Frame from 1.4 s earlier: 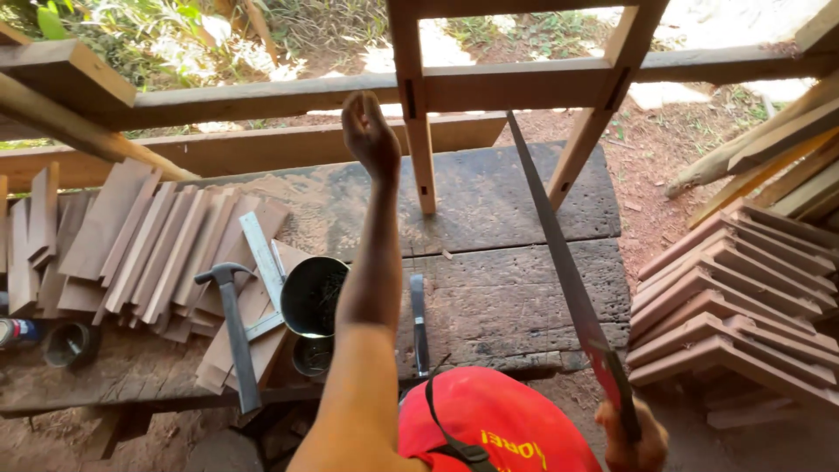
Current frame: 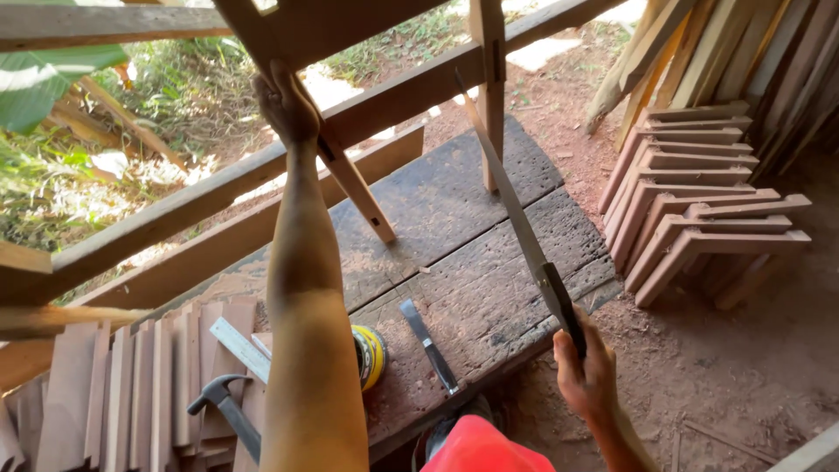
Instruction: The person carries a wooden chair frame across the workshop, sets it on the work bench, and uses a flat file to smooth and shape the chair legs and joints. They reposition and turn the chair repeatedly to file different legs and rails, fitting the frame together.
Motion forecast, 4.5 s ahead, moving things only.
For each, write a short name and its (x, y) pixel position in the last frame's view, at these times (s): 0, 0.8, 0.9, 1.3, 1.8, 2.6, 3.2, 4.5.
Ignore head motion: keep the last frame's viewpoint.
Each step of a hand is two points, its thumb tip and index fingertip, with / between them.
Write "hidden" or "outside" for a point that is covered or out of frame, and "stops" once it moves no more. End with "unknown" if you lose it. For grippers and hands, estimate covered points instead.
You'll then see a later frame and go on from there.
hand saw with dark handle: (524, 233) (405, 251) (406, 258) (407, 261) (415, 280) (345, 120) (356, 131) (361, 141)
left hand: (274, 66)/(286, 73) (278, 77)/(300, 90) (278, 78)/(300, 90) (284, 79)/(307, 89) (282, 78)/(306, 87) (297, 58)/(316, 71) (300, 62)/(323, 78) (297, 56)/(320, 60)
right hand: (558, 336)/(560, 302) (459, 358)/(458, 320) (463, 364)/(460, 323) (454, 360)/(460, 321) (464, 392)/(467, 350) (379, 229)/(386, 196) (393, 238)/(397, 203) (405, 251)/(406, 217)

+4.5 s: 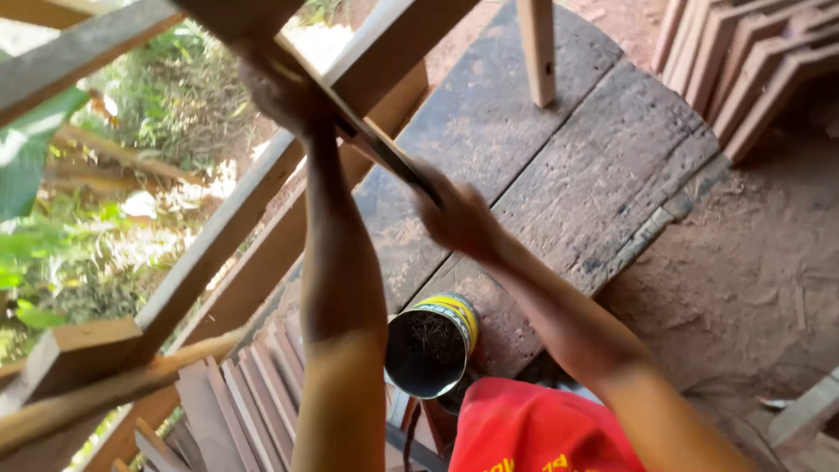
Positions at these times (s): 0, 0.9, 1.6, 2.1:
hand saw with dark handle: (351, 121) (396, 191) (326, 123) (433, 214)
left hand: (252, 54)/(281, 49) (243, 70)/(252, 54) (219, 78)/(254, 79) (231, 58)/(259, 41)
right hand: (438, 221)/(427, 186) (472, 289)/(468, 246) (400, 209)/(395, 174) (508, 332)/(500, 285)

